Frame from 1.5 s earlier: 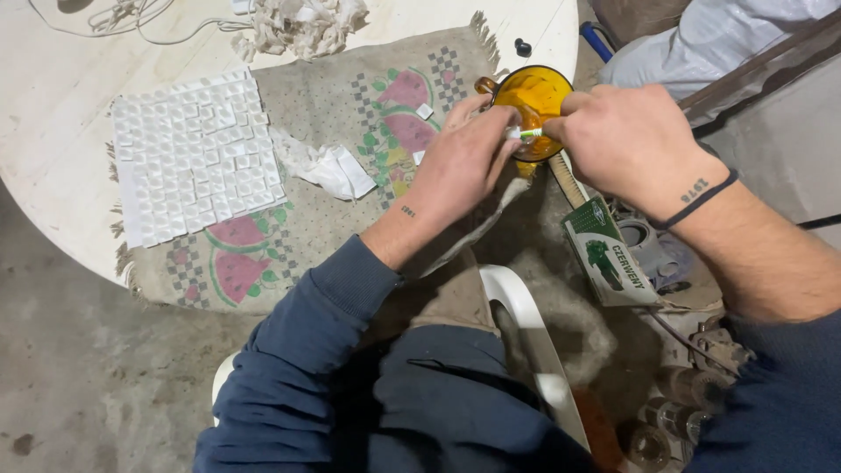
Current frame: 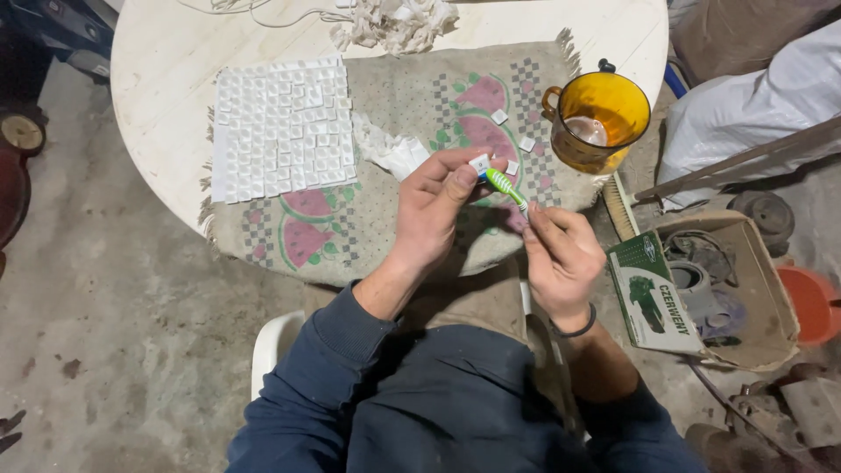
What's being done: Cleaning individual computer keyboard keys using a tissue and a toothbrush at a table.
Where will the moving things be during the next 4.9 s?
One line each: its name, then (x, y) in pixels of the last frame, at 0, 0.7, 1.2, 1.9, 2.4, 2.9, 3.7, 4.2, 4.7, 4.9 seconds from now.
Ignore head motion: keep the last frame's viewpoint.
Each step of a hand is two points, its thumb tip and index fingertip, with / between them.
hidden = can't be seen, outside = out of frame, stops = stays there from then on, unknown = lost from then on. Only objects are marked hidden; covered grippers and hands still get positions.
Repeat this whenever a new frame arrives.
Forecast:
green and white toothbrush: (523, 205) (515, 202) (512, 206) (491, 223) (497, 222) (501, 212) (502, 214) (498, 215) (491, 214) (517, 200)
white keyboard keycap: (480, 164) (473, 185) (470, 187) (453, 176) (454, 181) (459, 187) (456, 193) (442, 179) (435, 180) (425, 197)
left hand: (468, 170)/(483, 154) (457, 188)/(471, 172) (461, 198)/(462, 181) (447, 190)/(450, 171) (442, 191)/(451, 173) (455, 185)/(470, 168) (457, 204)/(461, 180) (441, 190)/(451, 171) (440, 188)/(453, 169) (435, 205)/(433, 180)
right hand: (527, 227)/(533, 207) (518, 222)/(524, 201) (519, 224)/(523, 207) (497, 240)/(499, 221) (501, 234)/(505, 223) (507, 229)/(511, 213) (506, 232)/(512, 216) (507, 232)/(506, 216) (499, 231)/(498, 214) (525, 219)/(524, 198)

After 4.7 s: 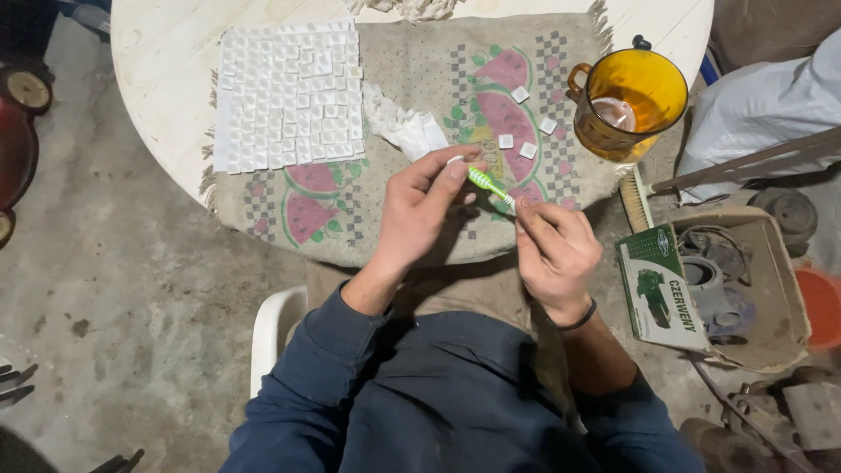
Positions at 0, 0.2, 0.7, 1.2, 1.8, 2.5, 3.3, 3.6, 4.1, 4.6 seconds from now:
green and white toothbrush: (510, 201) (536, 188) (516, 185) stops
white keyboard keycap: (456, 162) (444, 179) (395, 201) (384, 233) hidden hidden hidden hidden hidden hidden
crumpled white tissue: (407, 127) (407, 127) (387, 136) (416, 219) (424, 237) (399, 252) (416, 258) (412, 260) (409, 244) (411, 245)
left hand: (461, 171)/(475, 151) (455, 188)/(454, 162) (402, 209)/(397, 189) (386, 239)/(383, 217) (384, 260)/(397, 219) (401, 249)/(399, 232) (398, 257)/(406, 240) (397, 263)/(406, 239) (393, 252)/(396, 229) (397, 249)/(401, 230)
right hand: (519, 219)/(520, 201) (548, 208)/(548, 186) (417, 153)/(413, 121) (428, 214)/(421, 185) (438, 224)/(428, 203) (406, 259)/(405, 219) (419, 255)/(429, 244) (424, 261)/(419, 232) (422, 239)/(418, 224) (417, 245)/(417, 227)

